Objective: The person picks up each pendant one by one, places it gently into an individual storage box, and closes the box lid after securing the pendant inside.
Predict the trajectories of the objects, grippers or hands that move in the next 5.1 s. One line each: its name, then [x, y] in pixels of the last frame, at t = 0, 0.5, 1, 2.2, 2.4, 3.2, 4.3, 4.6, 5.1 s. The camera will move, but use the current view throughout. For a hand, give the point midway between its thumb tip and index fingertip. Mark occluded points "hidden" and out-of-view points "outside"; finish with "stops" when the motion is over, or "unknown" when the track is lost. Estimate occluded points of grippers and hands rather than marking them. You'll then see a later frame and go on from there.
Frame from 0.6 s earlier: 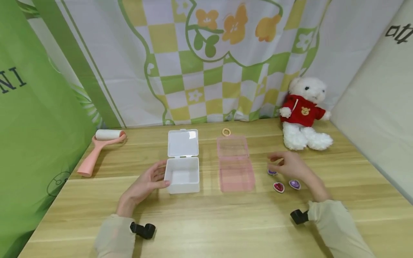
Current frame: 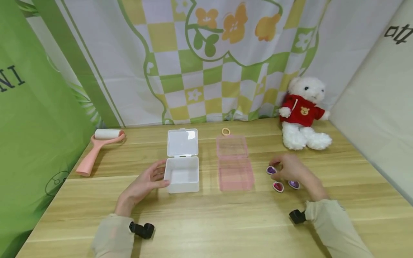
purple heart gem pendant: [272, 171] [271, 170] [265, 159] [211, 156] [201, 158] [172, 176] hidden hidden hidden
right hand: [272, 171] [271, 170] [266, 161] [214, 159] [203, 162] [176, 179] [178, 180] [177, 177] [192, 159]

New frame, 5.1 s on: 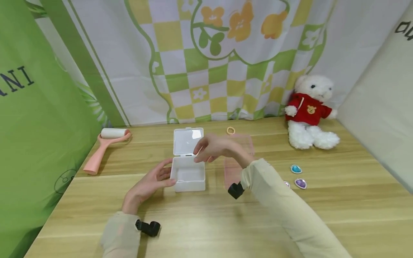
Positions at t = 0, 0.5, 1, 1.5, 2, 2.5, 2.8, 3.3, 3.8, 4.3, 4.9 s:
blue heart gem pendant: [296, 169] [296, 169] [296, 169] [296, 169] [296, 169] [296, 169] [296, 170] [295, 170] [292, 162] [270, 152] [233, 149]
right hand: [198, 158] [234, 150] [258, 154] [288, 155] [301, 161] [296, 167] [295, 167] [294, 168] [292, 161] [272, 153] [235, 150]

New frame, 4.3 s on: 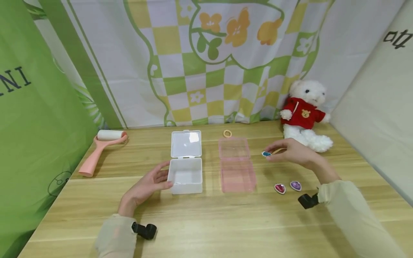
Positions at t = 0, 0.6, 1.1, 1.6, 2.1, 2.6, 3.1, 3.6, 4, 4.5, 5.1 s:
blue heart gem pendant: [266, 154] [230, 151] [201, 157] [185, 163] [184, 167] [184, 169] [185, 171] [186, 173] [185, 174] stops
right hand: [268, 155] [232, 152] [204, 160] [188, 165] [187, 168] [188, 172] [187, 173] [188, 175] [188, 174] [186, 172] [216, 151]

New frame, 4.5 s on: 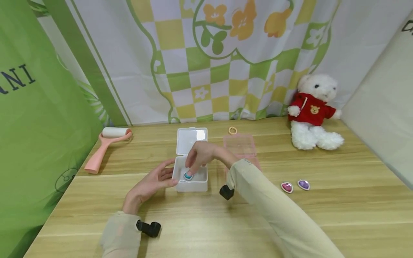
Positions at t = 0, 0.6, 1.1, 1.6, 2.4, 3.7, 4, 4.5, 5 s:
purple heart gem pendant: [303, 185] [303, 185] [303, 185] [303, 185] [303, 185] [305, 185] [305, 184] [304, 184] [291, 173]
left hand: [180, 169] [180, 169] [178, 167] [220, 155] [235, 167] stops
right hand: [190, 170] [220, 150] [265, 162] [295, 168] [313, 177] [306, 184] [306, 184] [305, 184] [293, 174]

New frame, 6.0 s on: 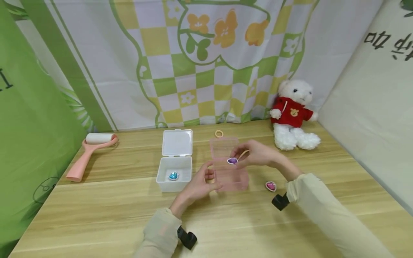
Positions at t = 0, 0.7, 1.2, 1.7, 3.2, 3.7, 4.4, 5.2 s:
purple heart gem pendant: [232, 161] [223, 169] [222, 171] [222, 173] [233, 184] stops
right hand: [236, 163] [227, 170] [226, 173] [226, 175] [226, 166] [260, 163] [276, 179] [272, 187]

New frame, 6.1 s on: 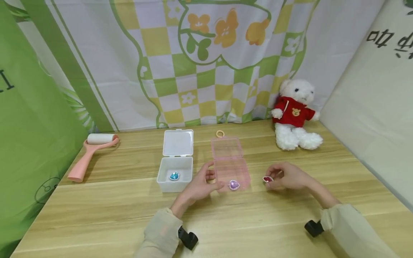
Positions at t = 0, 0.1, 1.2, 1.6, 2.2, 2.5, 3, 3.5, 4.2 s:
pink-red heart gem pendant: [268, 179] [263, 175] [224, 165] [220, 171] [222, 174] [222, 175] [222, 175] [222, 179] [222, 179]
left hand: [222, 172] [222, 171] [223, 171] [223, 171] [223, 171] [223, 171] [223, 171] [223, 171] [190, 161]
right hand: [268, 181] [264, 177] [227, 167] [224, 173] [226, 177] [227, 177] [225, 176] [225, 175] [217, 146]

